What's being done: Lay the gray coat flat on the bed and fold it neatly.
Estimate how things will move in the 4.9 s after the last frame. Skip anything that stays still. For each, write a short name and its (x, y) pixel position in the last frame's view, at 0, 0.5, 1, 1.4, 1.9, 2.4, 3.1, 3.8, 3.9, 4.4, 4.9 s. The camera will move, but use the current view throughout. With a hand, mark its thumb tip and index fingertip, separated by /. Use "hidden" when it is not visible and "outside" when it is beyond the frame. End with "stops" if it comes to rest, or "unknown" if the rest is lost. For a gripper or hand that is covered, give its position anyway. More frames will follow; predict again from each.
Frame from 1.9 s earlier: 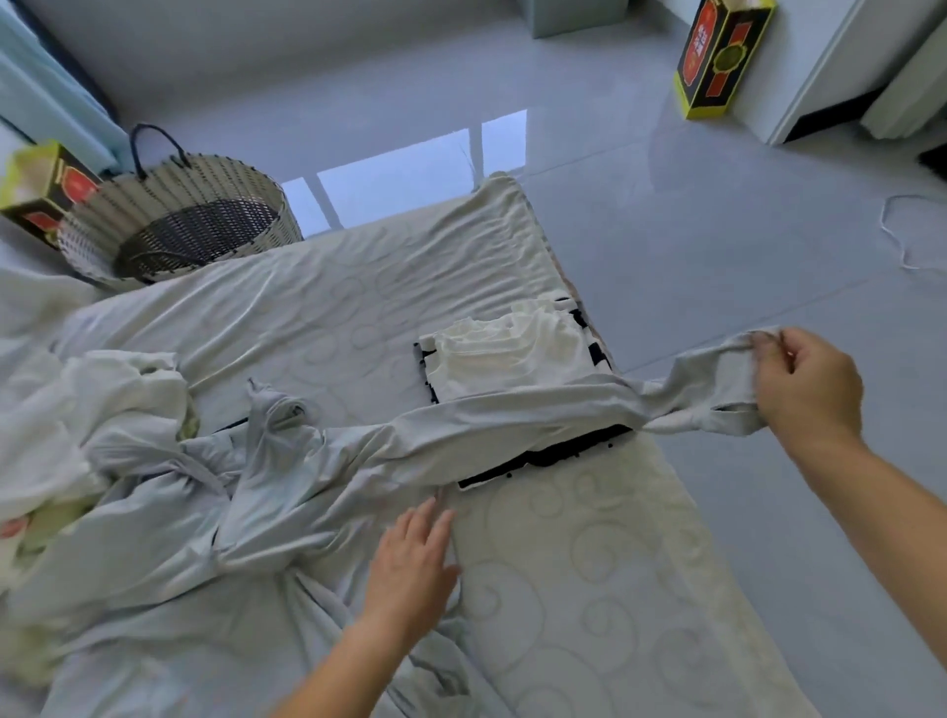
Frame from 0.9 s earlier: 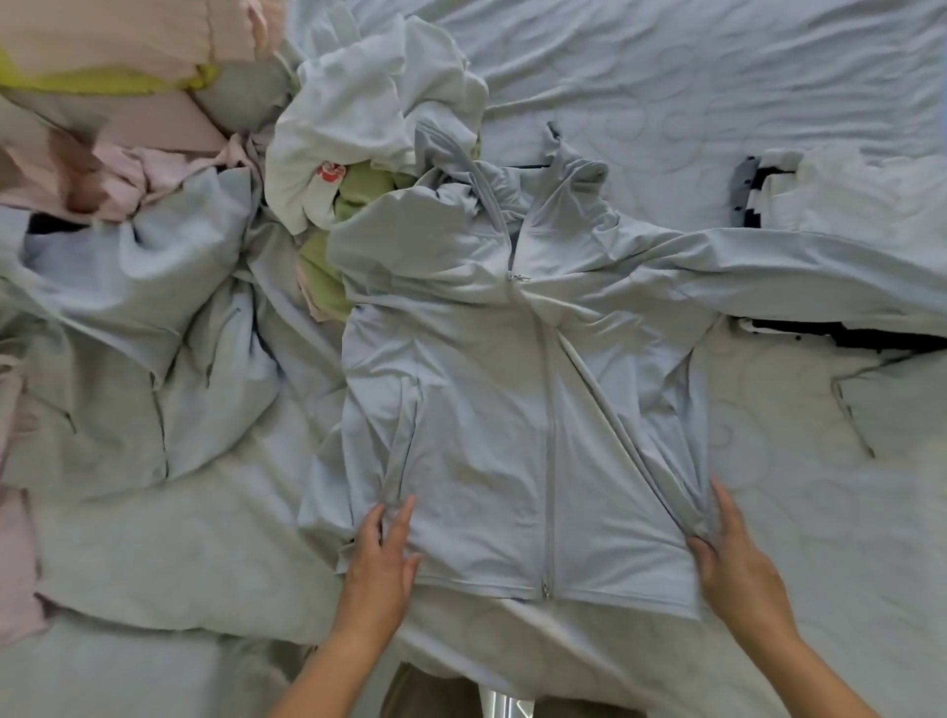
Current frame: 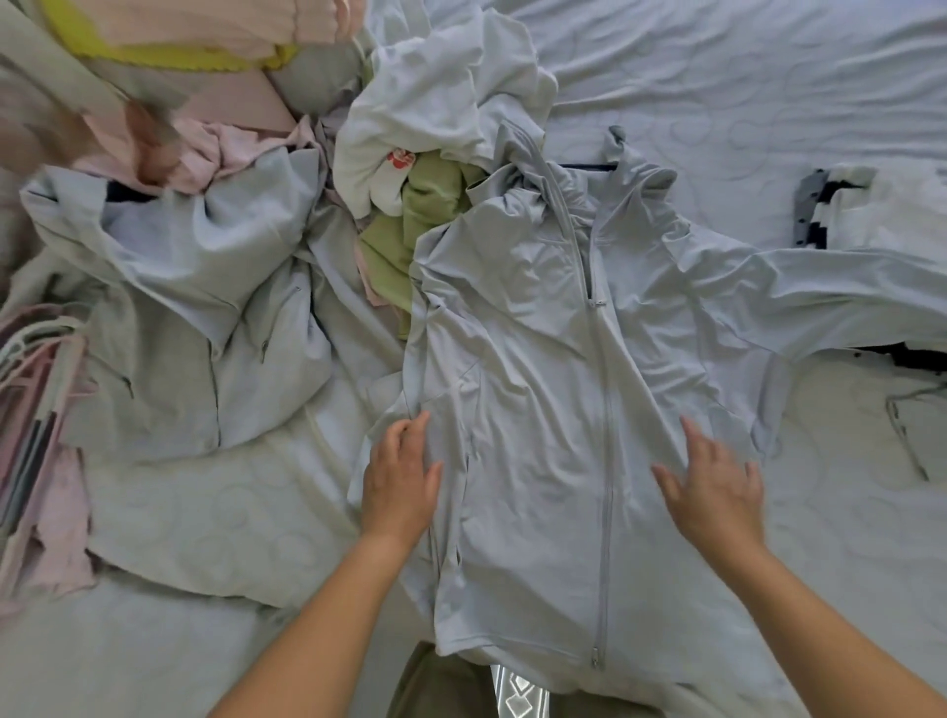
light gray hooded zip-up coat: (592, 407) (584, 397) (573, 386) (562, 394) (526, 393) (520, 397) (547, 363) (548, 386) (550, 410) (587, 389) (589, 394)
left hand: (440, 463)/(423, 414) (323, 421)/(309, 390) (273, 431)/(228, 376) (225, 390)/(198, 378) (102, 354)/(80, 340) (33, 356)/(17, 360) (155, 395)/(156, 372) (156, 390)/(122, 374) (256, 419)/(236, 389) (452, 543)/(421, 498) (411, 577)/(378, 547)
right hand: (658, 463)/(691, 418) (428, 391)/(422, 332) (427, 378)/(432, 338) (392, 323)/(398, 293) (434, 303)/(433, 282) (420, 287)/(427, 263) (455, 302)/(443, 272) (412, 281)/(419, 254) (433, 317)/(440, 286) (513, 464)/(514, 423) (509, 484)/(504, 434)

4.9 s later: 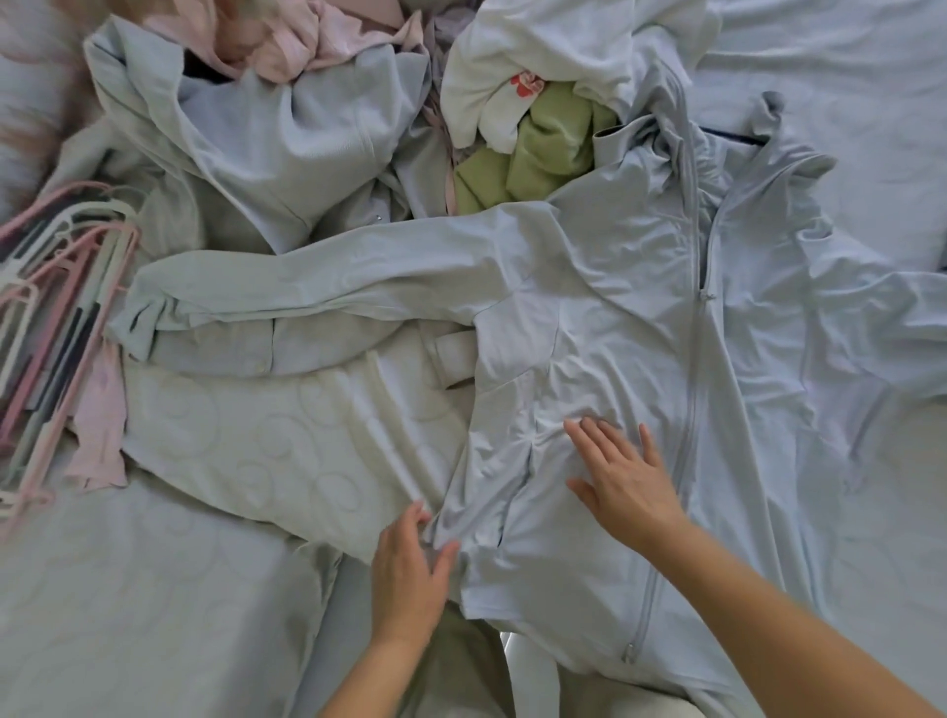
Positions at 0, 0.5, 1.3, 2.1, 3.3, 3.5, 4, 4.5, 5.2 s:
light gray hooded zip-up coat: (681, 392) (655, 405) (711, 346) (796, 245) (735, 298) (725, 307) (746, 285) (712, 333) (737, 379)
left hand: (455, 541)/(423, 505) (421, 560)/(409, 530) (653, 109)/(629, 49) outside (649, 88)/(675, 82) (693, 71)/(661, 99) outside (597, 243)/(597, 242) (699, 282)/(663, 237)
right hand: (571, 468)/(572, 415) (584, 507)/(576, 457) (819, 196)/(867, 156) (944, 96)/outside (858, 156)/(836, 152) (826, 171)/(826, 176) (934, 50)/(941, 60) (815, 293)/(790, 291) (762, 315)/(773, 271)

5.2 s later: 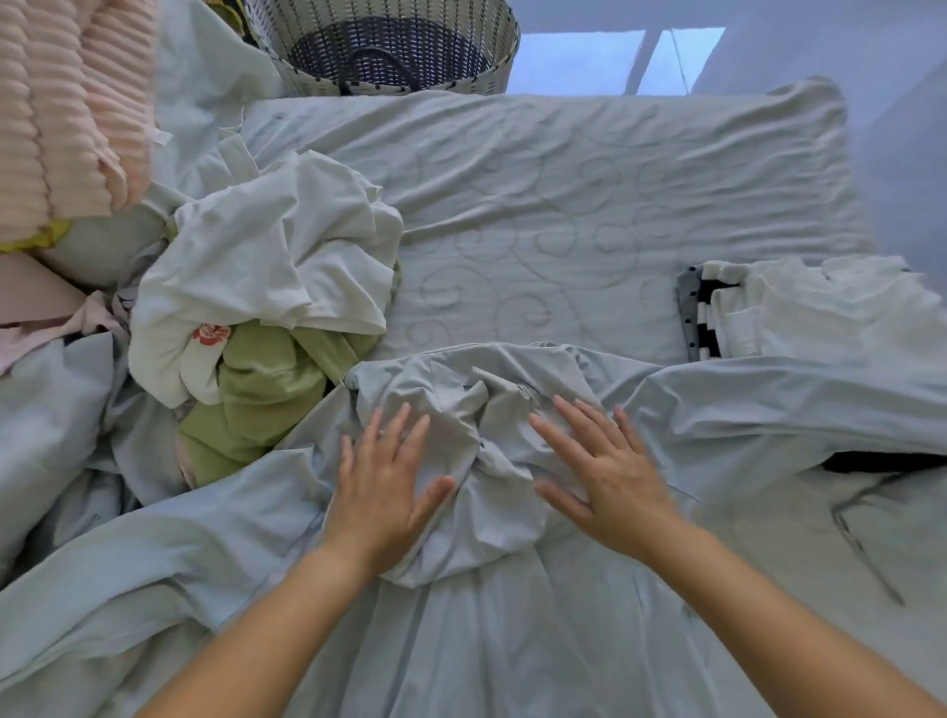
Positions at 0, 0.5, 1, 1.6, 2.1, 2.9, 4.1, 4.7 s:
light gray hooded zip-up coat: (511, 592) (550, 556) (600, 493) (878, 566) outside outside (514, 640) (528, 565)
left hand: (451, 473)/(424, 414) (763, 464)/(692, 389) (922, 431)/(868, 360) (853, 311)/(829, 312) outside outside (391, 472)/(458, 488) (262, 584)/(260, 575)
right hand: (536, 473)/(535, 414) outside (875, 567)/(867, 556) outside outside outside (527, 546)/(509, 475) (412, 684)/(405, 609)

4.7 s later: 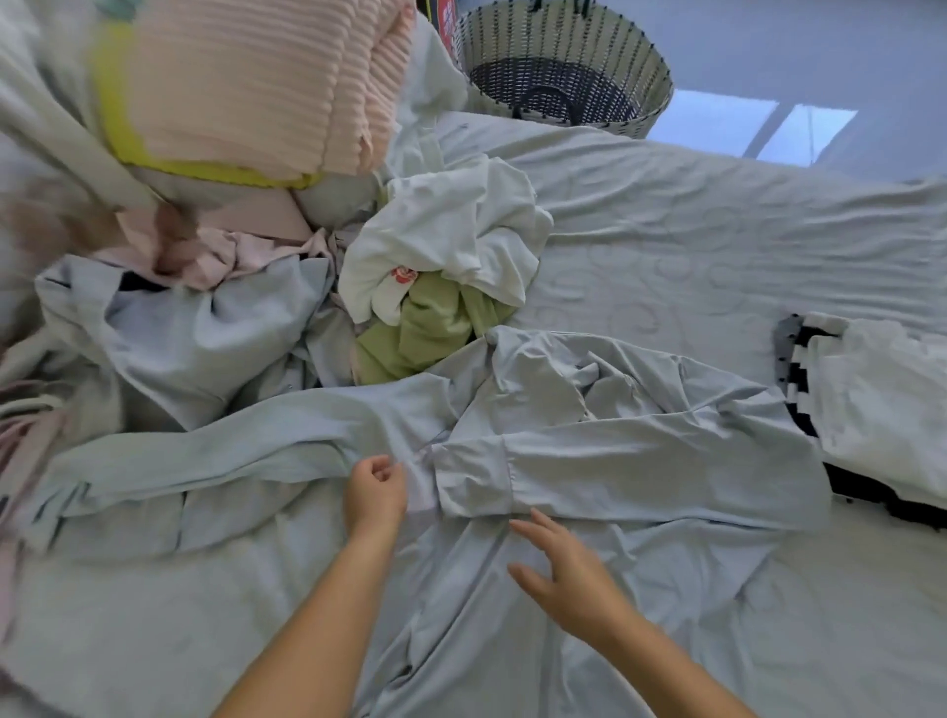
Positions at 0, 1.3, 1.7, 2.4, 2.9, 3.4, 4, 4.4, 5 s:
light gray hooded zip-up coat: (592, 526) (365, 437) (327, 442) (124, 501) (125, 503) (141, 499) (110, 496) (117, 522) (95, 520)
left hand: (395, 467)/(390, 463) (26, 513)/(34, 508) outside outside outside outside outside outside outside
right hand: (506, 560)/(504, 512) (241, 478)/(232, 440) (238, 475)/(231, 435) outside outside outside outside outside outside

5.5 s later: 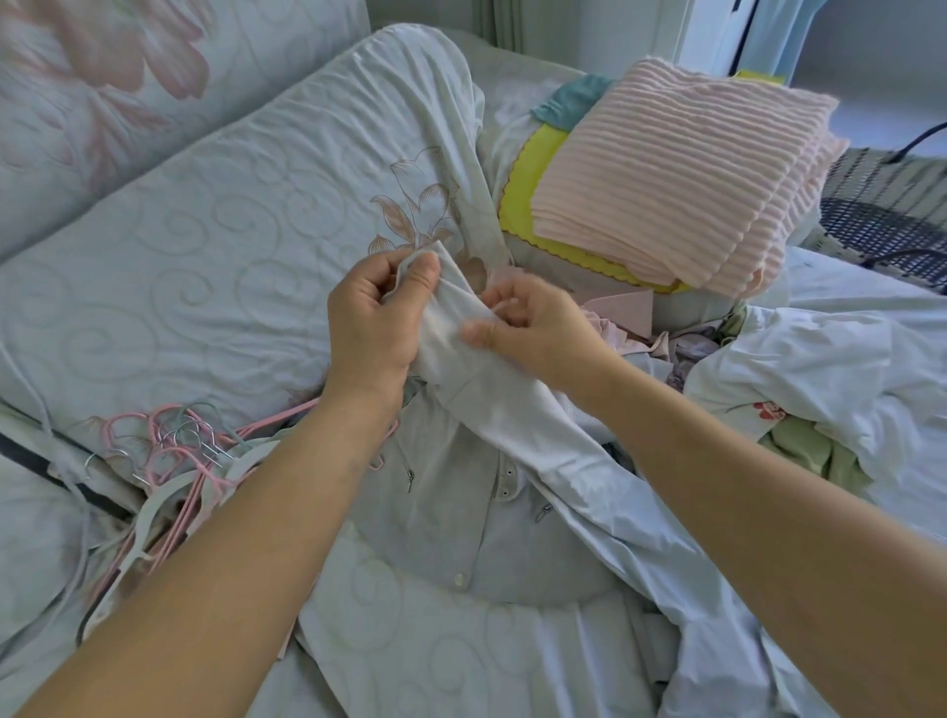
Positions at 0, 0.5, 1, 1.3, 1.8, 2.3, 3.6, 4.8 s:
light gray hooded zip-up coat: (732, 659) (790, 687) outside outside outside outside outside outside
left hand: (435, 253)/(437, 270) (475, 268)/(479, 282) (899, 445)/(908, 451) outside/(905, 591) (745, 550)/(729, 545) outside/(857, 651) outside outside
right hand: (457, 332)/(477, 318) (579, 398)/(571, 388) (910, 521)/(909, 517) outside outside outside outside outside

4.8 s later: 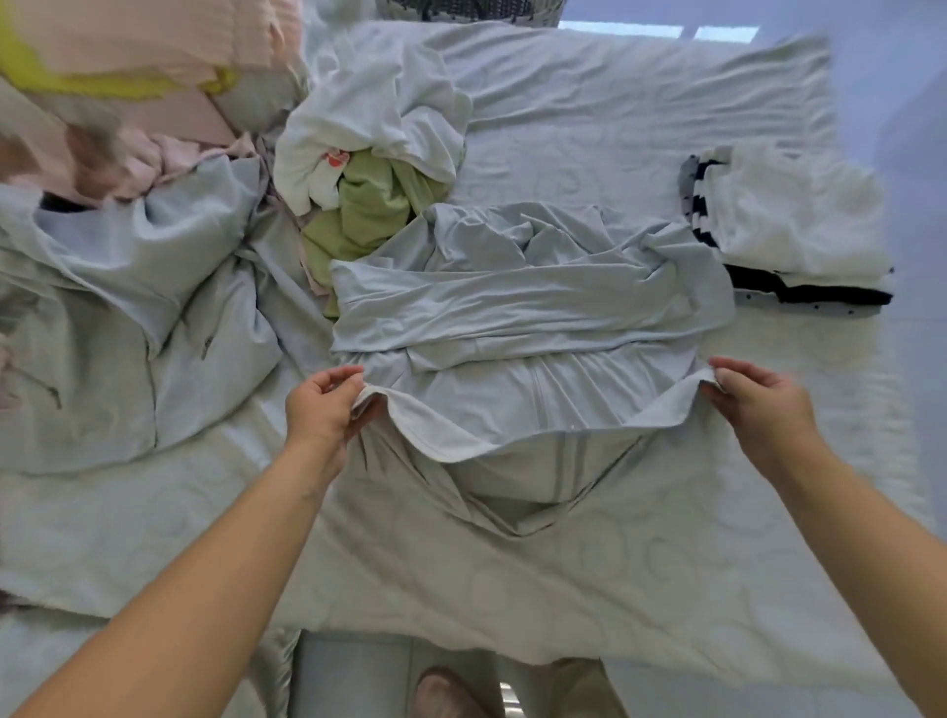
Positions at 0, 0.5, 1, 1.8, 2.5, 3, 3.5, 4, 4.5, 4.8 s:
light gray hooded zip-up coat: (525, 363) (531, 314) (534, 321) (544, 311) (527, 311) (526, 313) (529, 315) (521, 309) (518, 314) (516, 316)
left hand: (362, 376)/(362, 372) (384, 255)/(350, 240) (480, 323)/(468, 298) (495, 225)/(478, 240) (432, 250)/(425, 257) (429, 258)/(424, 258) (436, 228)/(454, 212) (456, 273)/(447, 258) (437, 288)/(424, 252) (468, 340)/(456, 312)
right hand: (717, 375)/(711, 363) (656, 234)/(665, 215) (621, 300)/(617, 290) (640, 208)/(646, 218) (642, 219)/(655, 219) (645, 245)/(646, 218) (662, 229)/(653, 228) (553, 270)/(554, 247) (694, 299)/(710, 287) (680, 339)/(697, 323)

